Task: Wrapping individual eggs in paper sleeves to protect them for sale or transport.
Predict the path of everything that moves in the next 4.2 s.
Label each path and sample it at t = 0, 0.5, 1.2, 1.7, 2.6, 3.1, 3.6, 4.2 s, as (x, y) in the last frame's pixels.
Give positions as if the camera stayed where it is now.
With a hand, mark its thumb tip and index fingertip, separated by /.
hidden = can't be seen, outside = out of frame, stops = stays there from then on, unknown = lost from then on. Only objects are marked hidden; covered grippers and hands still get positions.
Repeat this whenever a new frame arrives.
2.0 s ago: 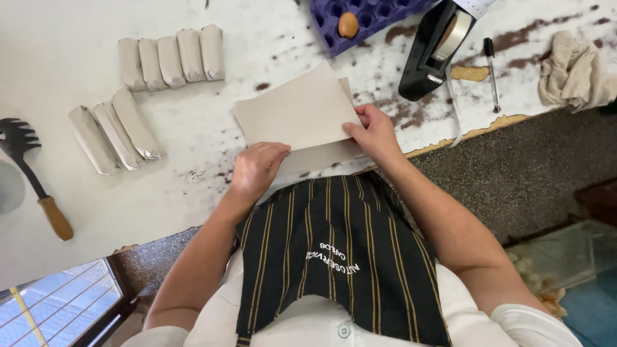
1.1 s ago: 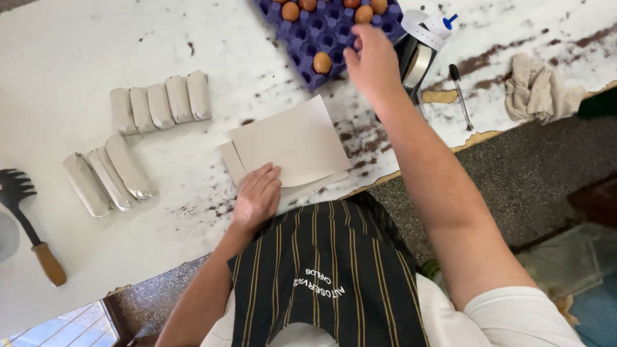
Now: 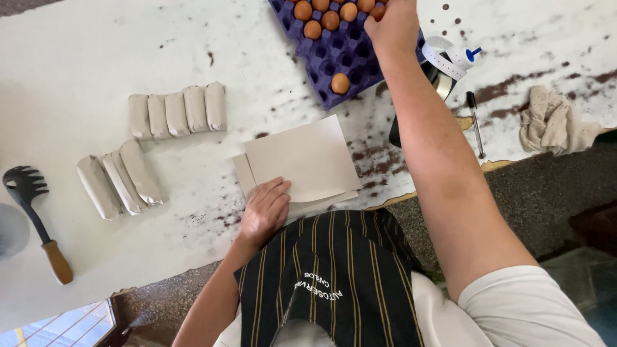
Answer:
brown egg: (377, 13) (306, 184) (291, 190) (293, 186) (289, 190) (287, 190) (287, 193) (289, 185)
brown egg: hidden (321, 180) (303, 186) (310, 183) (310, 185) (306, 186) (306, 188) (308, 181)
left hand: (286, 198)/(289, 197) (290, 201)/(285, 187) (293, 201)/(286, 182) (295, 196)/(295, 182) (293, 191)/(304, 186) (290, 191)/(303, 187) (290, 194)/(303, 188) (294, 191)/(306, 178)
right hand: (369, 20)/(381, 10) (309, 194)/(304, 175) (289, 202)/(289, 181) (313, 193)/(304, 177) (312, 184)/(305, 168) unknown

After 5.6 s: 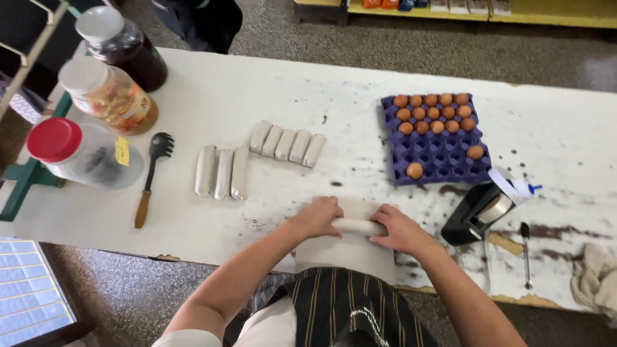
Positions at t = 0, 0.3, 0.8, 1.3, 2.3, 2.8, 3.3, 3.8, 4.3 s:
beige wrapping paper sheet: (355, 226) (358, 218) (360, 207) (360, 199) (349, 224) (355, 215) stops
left hand: (341, 238)/(341, 220) (337, 230)/(335, 216) (339, 214)/(338, 205) (343, 207)/(342, 196) (336, 238)/(333, 224) (331, 223)/(336, 215) (332, 215)/(332, 218) (326, 223)/(322, 218) (316, 215)/(317, 210)
right hand: (372, 241)/(372, 221) (368, 233)/(375, 217) (373, 215)/(374, 206) (372, 213)/(373, 198) (366, 242)/(371, 230) (367, 225)/(369, 213) (374, 223)/(373, 217) (376, 222)/(379, 214) (383, 219)/(383, 216)

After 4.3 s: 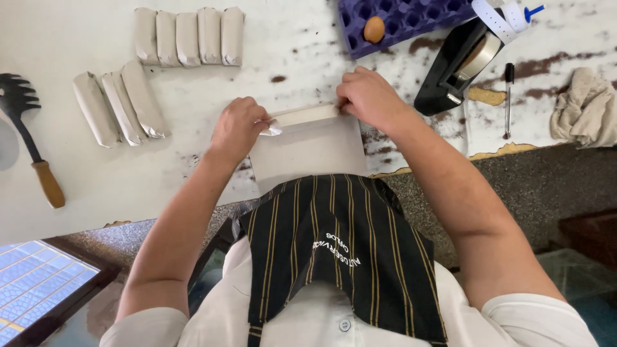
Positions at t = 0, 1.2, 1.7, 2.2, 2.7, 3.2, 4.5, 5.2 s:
beige wrapping paper sheet: (305, 117) (305, 132) (312, 148) stops
left hand: (266, 126)/(265, 120) (278, 96)/(275, 94) (316, 112)/(316, 105) (322, 124)/(327, 114) (319, 119)/(323, 114) (316, 120)/(320, 114) (307, 114)/(314, 109) (312, 110)/(311, 105)
right hand: (346, 109)/(344, 105) (330, 163)/(333, 157) (316, 180)/(320, 180) (320, 176)/(326, 173) (394, 118)/(396, 111) (430, 98)/(450, 95) (335, 115)/(328, 106) (320, 127)/(329, 125)

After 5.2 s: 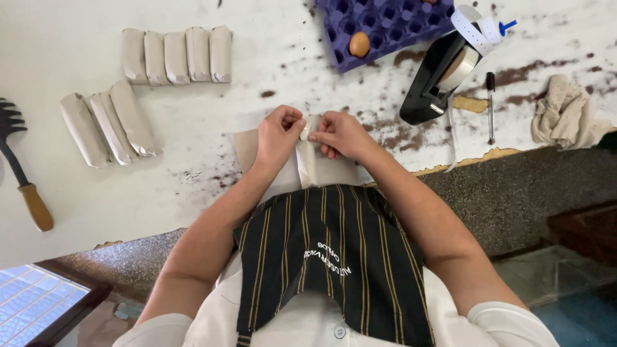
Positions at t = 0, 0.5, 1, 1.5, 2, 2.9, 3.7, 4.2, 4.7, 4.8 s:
beige wrapping paper sheet: (306, 157) (319, 149) (304, 154) (309, 165) (310, 164) (311, 164) (311, 158) (317, 152) (247, 143) (220, 145)
left hand: (302, 122)/(301, 117) (322, 175)/(305, 172) (286, 128)/(288, 119) (306, 141)/(304, 128) (306, 136)/(305, 128) (303, 142)/(300, 126) (289, 145)/(299, 125) (292, 148)/(299, 128) (226, 166)/(220, 154) (207, 167)/(202, 162)
right hand: (311, 138)/(320, 136) (322, 136)/(325, 117) (314, 181)/(325, 158) (437, 113)/(445, 109) (436, 116)/(423, 126) (310, 139)/(301, 100) (321, 148)/(326, 144) (330, 168)/(334, 156) (271, 137)/(272, 124) (260, 146)/(264, 127)

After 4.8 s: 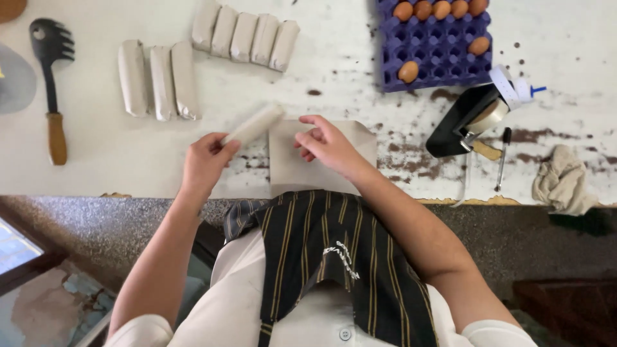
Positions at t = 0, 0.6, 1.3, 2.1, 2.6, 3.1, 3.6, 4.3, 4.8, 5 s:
beige wrapping paper sheet: (253, 127) (217, 118) (208, 120) stops
beige wrapping paper sheet: (318, 161) (320, 163) (318, 147) (303, 149) (303, 149) (303, 149) (311, 149) (347, 153) (348, 193) (348, 193)
purple egg tray: (435, 39) (435, 39) (435, 39) (425, 34) (374, 29) (370, 37) stops
left hand: (238, 143)/(232, 138) (210, 138)/(184, 146) (316, 171)/(321, 144) (385, 69)/(360, 44) (322, 62)/(323, 32) (305, 85)/(312, 68) (330, 147)/(321, 128) (318, 129)/(323, 127) (399, 35)/(419, 19) outside/(510, 16)
right hand: (298, 136)/(302, 121) (391, 159)/(390, 144) (566, 79)/(571, 68) (492, 24)/(487, 9) (450, 33)/(441, 32) (597, 9)/outside (370, 164)/(357, 152) (358, 175)/(361, 151) (365, 265)/(359, 222) (412, 313)/(399, 283)

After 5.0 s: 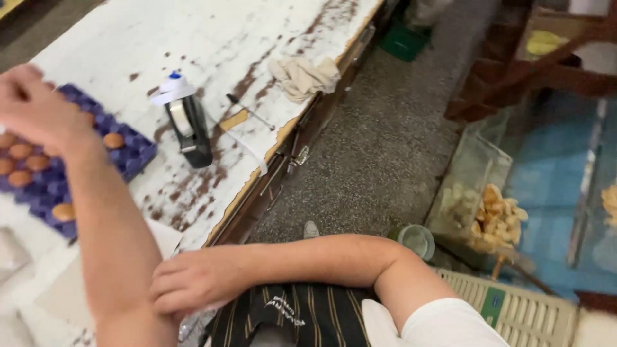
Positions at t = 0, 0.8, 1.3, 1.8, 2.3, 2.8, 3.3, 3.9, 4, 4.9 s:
beige wrapping paper sheet: (82, 280) (82, 280) (82, 280) (95, 277) (98, 263) (93, 266) stops
brown egg: (114, 141) (114, 141) (114, 141) (114, 141) (114, 141) (106, 144) (95, 166) (81, 196) (115, 244) (135, 266)
light brown egg: (46, 150) (46, 150) (46, 150) (46, 150) (46, 150) (46, 150) (46, 150) (55, 217) (94, 265) (116, 286)
left hand: (18, 68)/(42, 81) (45, 188)/(67, 200) outside/(24, 245) (114, 325)/(110, 319) (103, 318)/(103, 303) (117, 329)/(120, 301) (110, 311)/(104, 303) (99, 311)/(92, 299) (100, 308)/(80, 300) (120, 294)/(106, 284)
right hand: (172, 319)/(157, 307) outside (204, 334)/(184, 322) (145, 262)/(156, 235) (163, 236)/(171, 239) (105, 153)/(76, 148) (30, 158)/(11, 151) (52, 229)/(30, 214) (97, 274)/(77, 264) (125, 281)/(111, 268)

